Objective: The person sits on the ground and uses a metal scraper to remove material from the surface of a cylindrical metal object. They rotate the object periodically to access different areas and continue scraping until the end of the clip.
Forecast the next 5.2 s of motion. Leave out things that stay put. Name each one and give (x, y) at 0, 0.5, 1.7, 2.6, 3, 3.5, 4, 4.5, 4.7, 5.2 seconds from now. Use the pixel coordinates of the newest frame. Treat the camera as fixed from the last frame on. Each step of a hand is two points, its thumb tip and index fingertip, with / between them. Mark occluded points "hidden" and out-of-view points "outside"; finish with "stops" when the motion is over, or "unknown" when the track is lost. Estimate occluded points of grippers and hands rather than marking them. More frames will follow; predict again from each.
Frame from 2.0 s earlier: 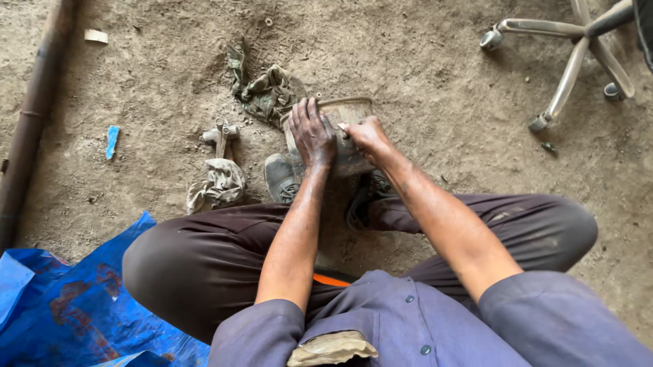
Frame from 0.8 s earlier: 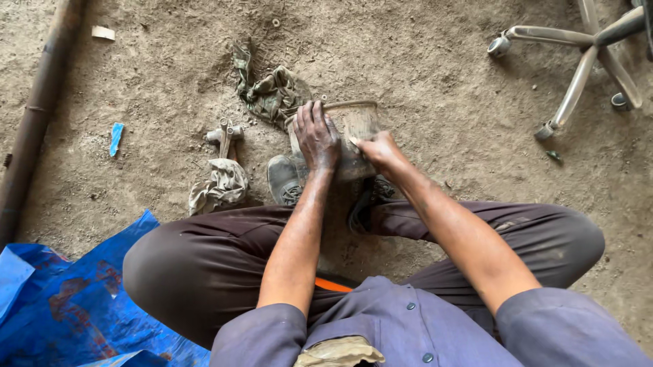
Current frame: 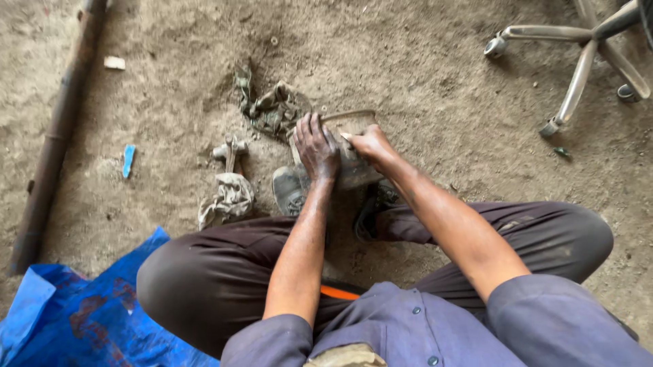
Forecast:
metal scraper blade: (347, 137) (342, 156) (351, 154) (356, 149) (348, 134) (347, 139) (345, 139) (343, 143) (352, 154) (352, 152)
left hand: (327, 128)/(316, 116) (322, 141)/(313, 130) (324, 137)/(312, 125) stops
right hand: (349, 137)/(353, 145) (337, 152)/(347, 165) (348, 154)/(353, 158) (354, 149)/(360, 162) (347, 135)/(355, 148) (349, 140)/(353, 149) (346, 141)/(352, 152) (349, 147)/(355, 156) (353, 156)/(358, 165) (354, 155)/(357, 163)

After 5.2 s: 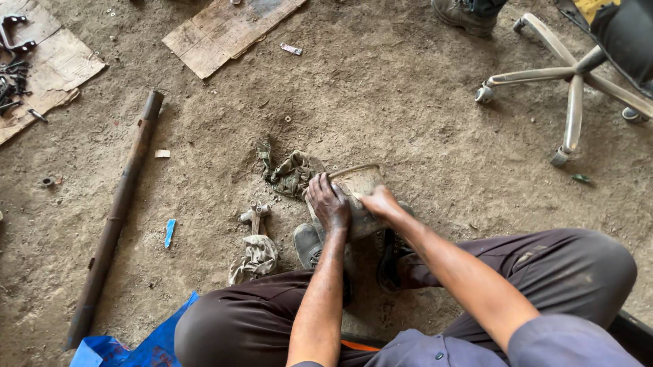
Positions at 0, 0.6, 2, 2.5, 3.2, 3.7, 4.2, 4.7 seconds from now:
metal scraper blade: (359, 197) (369, 208) (360, 194) (357, 190) (354, 185) (351, 180) (346, 173) (347, 176)
right hand: (362, 199)/(365, 206) (365, 207)/(375, 219) (362, 194)/(366, 201) (359, 192)/(365, 202) (357, 187)/(361, 192) (353, 181)/(358, 190) (345, 171)/(355, 183) (350, 177)/(356, 185)

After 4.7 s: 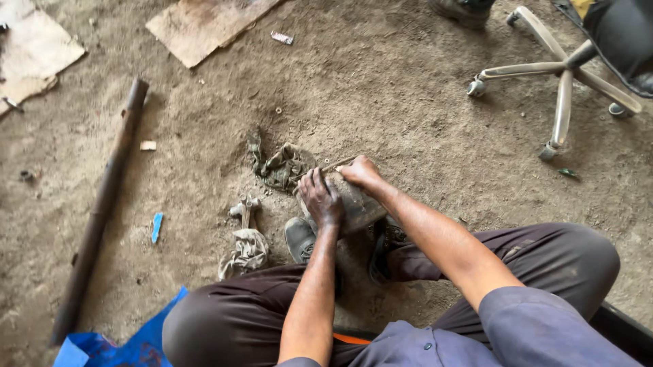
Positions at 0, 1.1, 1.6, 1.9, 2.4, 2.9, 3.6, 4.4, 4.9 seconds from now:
cylindrical metal canister: (344, 197) (344, 197) (344, 196) (350, 204) (353, 212) (354, 210) (400, 225) (401, 224) (402, 214)
metal scraper blade: (341, 169) (344, 172) (352, 190) (366, 209) (379, 219) (387, 211) (424, 223) (463, 236) (464, 222)
left hand: (328, 177)/(316, 168) (327, 176)/(315, 168) (329, 177)/(317, 168) (330, 183)/(318, 171) (335, 187)/(320, 175) (350, 183)/(335, 174) (439, 248)/(433, 239) (435, 264)/(427, 258) (437, 244)/(431, 243)
right hand: (344, 170)/(349, 178) (346, 174)/(351, 180) (352, 191)/(360, 192) (363, 210)/(375, 212) (376, 213)/(376, 229) (385, 213)/(381, 218) (441, 226)/(434, 228) (458, 238)/(454, 243) (460, 222)/(452, 224)

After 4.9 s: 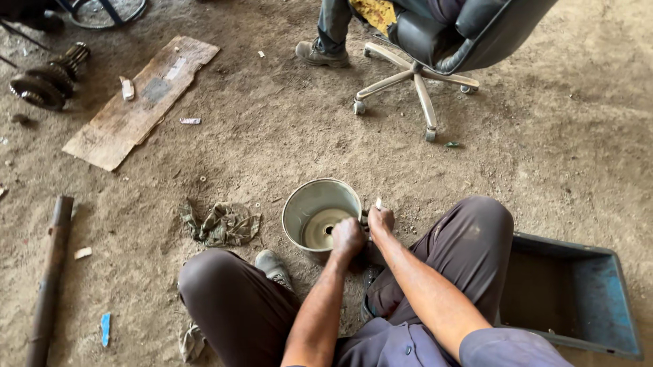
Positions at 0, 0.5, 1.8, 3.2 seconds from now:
cylindrical metal canister: (323, 217) (323, 220) (313, 215) (301, 219)
metal scraper blade: (379, 206) (371, 206) (338, 247) (338, 242)
left hand: (360, 228)/(356, 230) (321, 194)/(320, 198) (304, 190)/(293, 188) (313, 216)/(289, 197)
right hand: (374, 207)/(372, 212) (369, 209)/(366, 213) (329, 226)/(327, 231) (331, 220)/(324, 220)

